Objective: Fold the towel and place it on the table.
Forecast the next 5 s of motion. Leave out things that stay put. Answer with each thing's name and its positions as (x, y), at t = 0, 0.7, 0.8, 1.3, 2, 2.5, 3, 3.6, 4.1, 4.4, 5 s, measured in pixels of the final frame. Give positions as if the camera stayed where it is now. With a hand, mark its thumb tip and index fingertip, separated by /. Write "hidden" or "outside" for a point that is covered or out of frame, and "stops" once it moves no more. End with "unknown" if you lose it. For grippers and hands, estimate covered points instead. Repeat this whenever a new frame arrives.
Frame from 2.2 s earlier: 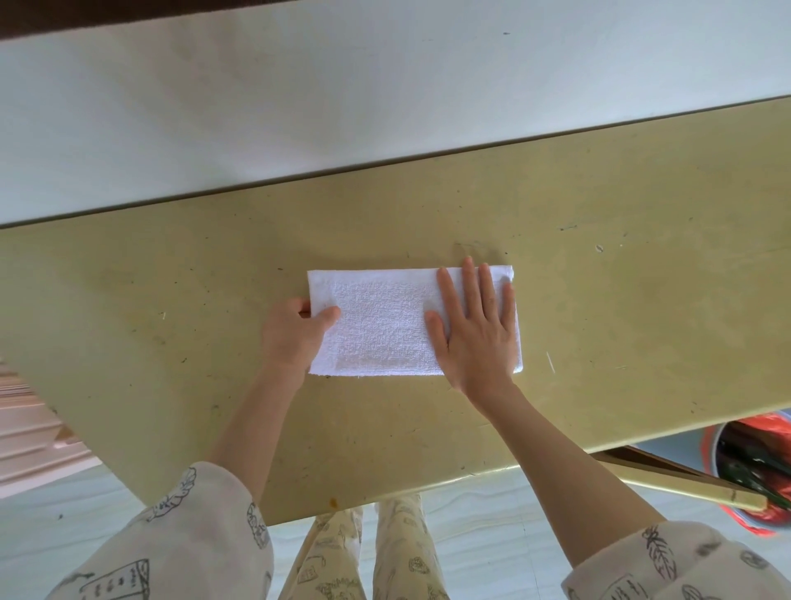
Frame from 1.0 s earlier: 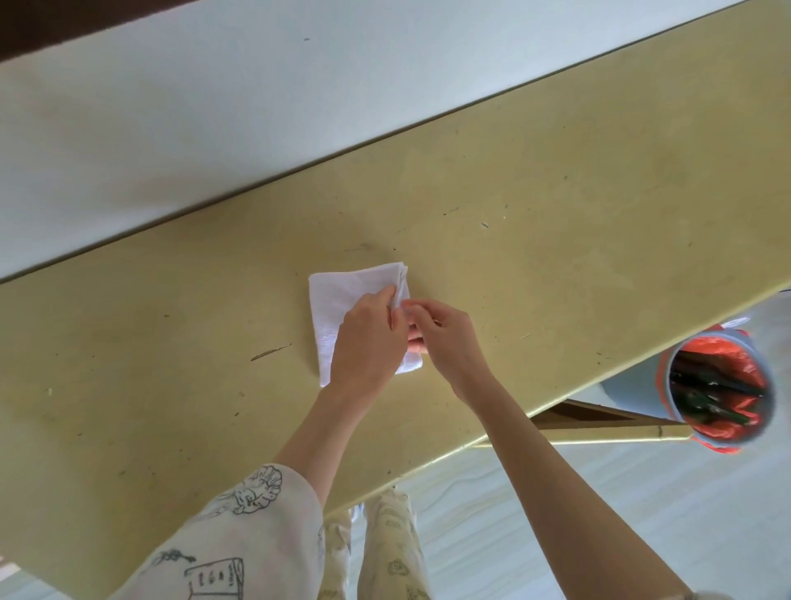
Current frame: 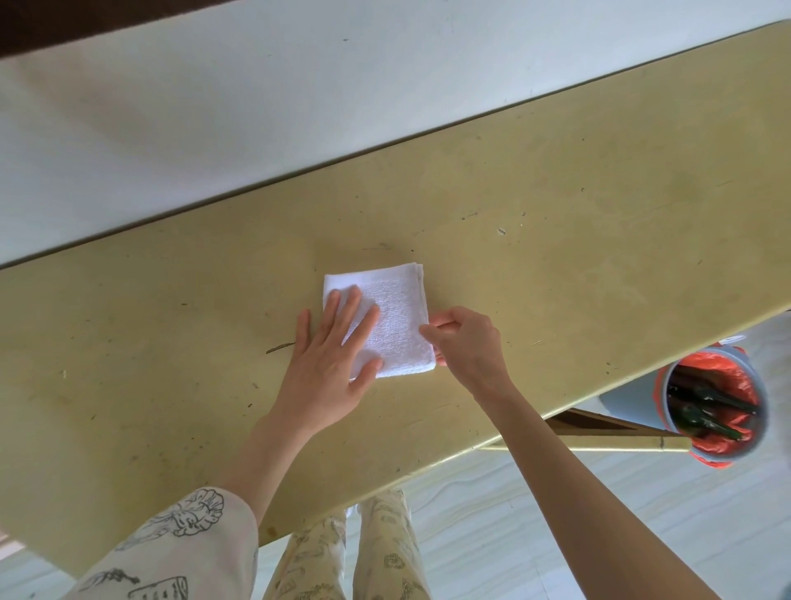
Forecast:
white towel: (381, 320) (376, 328) (376, 328) (374, 328) (374, 328) (366, 359) (361, 380) outside hidden hidden hidden
left hand: (376, 355)/(374, 303) (344, 379)/(359, 314) (346, 379)/(359, 314) (349, 376)/(365, 319) (361, 326)/(349, 284) (359, 366)/(339, 325) (346, 394)/(329, 352) outside unknown
right hand: (423, 325)/(426, 323) (414, 337)/(421, 340) (414, 339)/(419, 344) (423, 329)/(434, 313) (392, 322)/(407, 274) (386, 326)/(405, 325) (367, 348)/(387, 356) outside unknown

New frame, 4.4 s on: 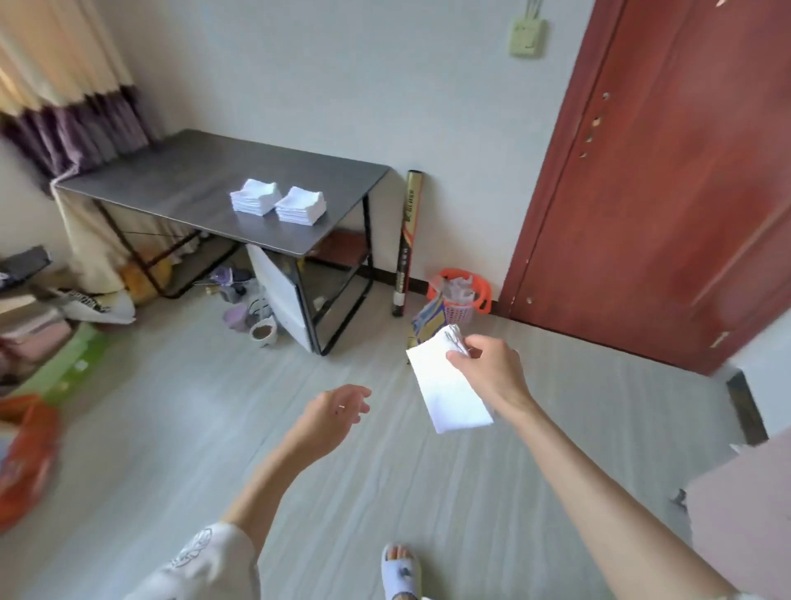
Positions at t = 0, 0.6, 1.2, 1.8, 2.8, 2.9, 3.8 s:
white towel: (447, 382) (277, 235) (228, 183) (255, 190) (262, 208) stops
left hand: (355, 395)/(373, 397) (233, 244)/(244, 244) (212, 167)/(223, 179) (241, 172)/(233, 175) (248, 181)/(247, 188) (246, 175)/(246, 179) (257, 190)/(263, 189)
right hand: (451, 353)/(464, 368) (269, 212)/(280, 222) (227, 157)/(227, 159) (267, 172)/(264, 174) (274, 183)/(278, 189) (267, 176)/(274, 179) (267, 191)/(279, 194)

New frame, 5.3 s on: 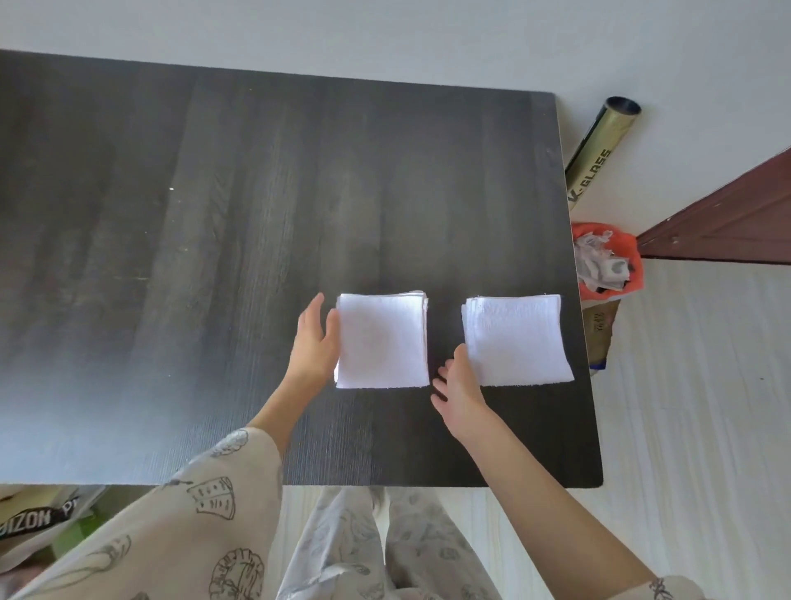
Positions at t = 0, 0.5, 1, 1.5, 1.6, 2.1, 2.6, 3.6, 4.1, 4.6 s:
taller stack of folded white towels: (382, 340) (375, 345) (370, 350) (367, 350) (367, 350) (368, 344) stops
left hand: (334, 310)/(325, 293) (337, 305)/(331, 335) (330, 296)/(350, 309) (286, 340)/(304, 350) (299, 375)/(320, 389) (305, 359)/(329, 358) (326, 408)/(351, 386) (326, 410)/(342, 389) (322, 400)/(344, 378) (316, 395)/(337, 385)
right hand: (454, 345)/(445, 360) (446, 327)/(413, 343) (418, 299)/(405, 324) (417, 277)/(412, 289) (397, 280)/(390, 298) (412, 314)/(410, 346) (413, 325)/(415, 343) (404, 327)/(418, 336) (400, 324)/(409, 336) (398, 326)/(405, 338)

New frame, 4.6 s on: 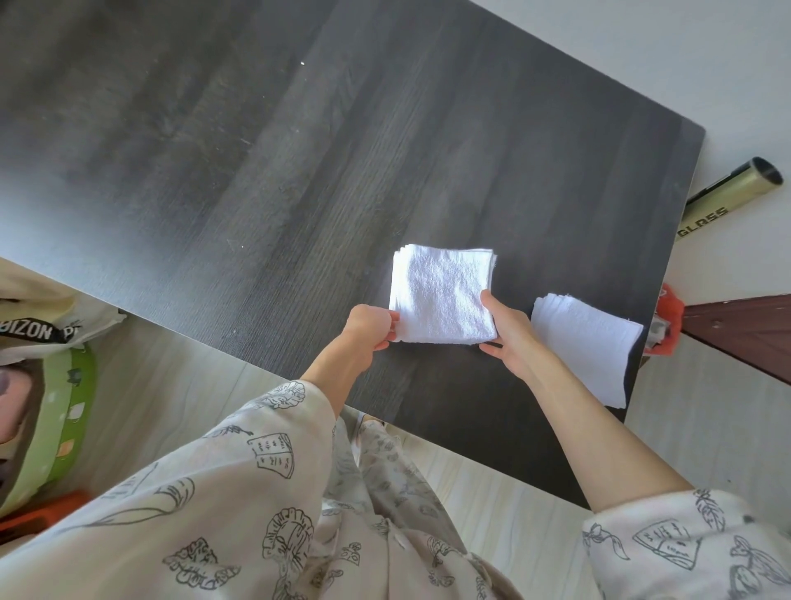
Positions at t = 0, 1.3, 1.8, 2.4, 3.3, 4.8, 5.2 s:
taller stack of folded white towels: (442, 294) (439, 294) (437, 295) (431, 279) (469, 54) (470, 8) (470, 8)
left hand: (375, 323)/(401, 322) (413, 297)/(407, 319) (407, 299)/(399, 322) (398, 276)/(393, 286) (437, 36)/(437, 48) (467, 297)/(467, 286) (555, 326)/(533, 295)
right hand: (479, 292)/(474, 306) (467, 290)/(468, 305) (464, 297)/(463, 308) (472, 278)/(454, 292) (501, 59)/(487, 83) (575, 303)/(559, 301) (644, 349)/(649, 338)

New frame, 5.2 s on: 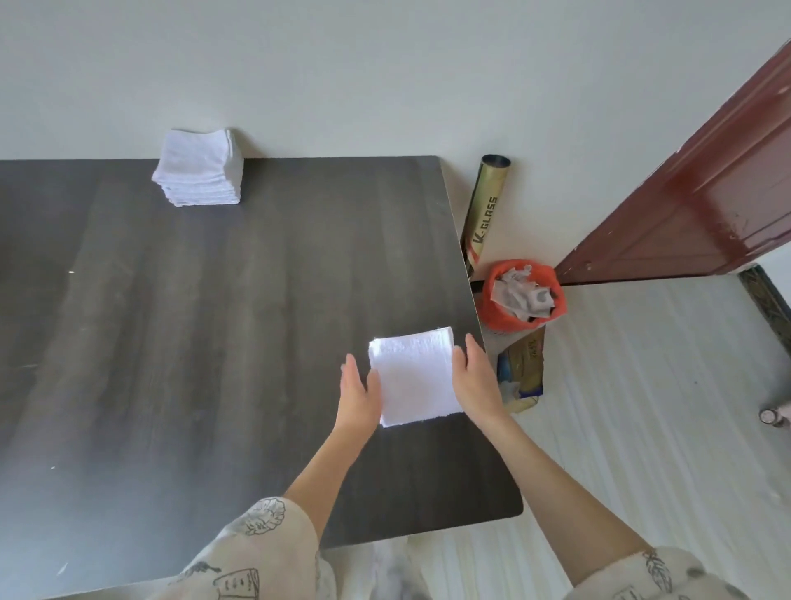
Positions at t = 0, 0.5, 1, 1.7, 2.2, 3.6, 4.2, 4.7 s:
shorter stack of folded white towels: (415, 376) (415, 376) (415, 376) (415, 377) (415, 376) (279, 223) (273, 190) (266, 168)
left hand: (372, 372)/(351, 353) (401, 376)/(387, 344) (400, 364)/(379, 327) (370, 349)/(362, 341) (360, 375)/(364, 369) (237, 214)/(260, 231) (239, 248)/(254, 251) (241, 207)/(253, 193)
right hand: (455, 347)/(464, 333) (420, 361)/(421, 339) (430, 346)/(431, 315) (454, 328)/(430, 337) (458, 367)/(451, 388) (307, 211)/(297, 225) (314, 204)/(309, 219) (300, 178)/(282, 183)

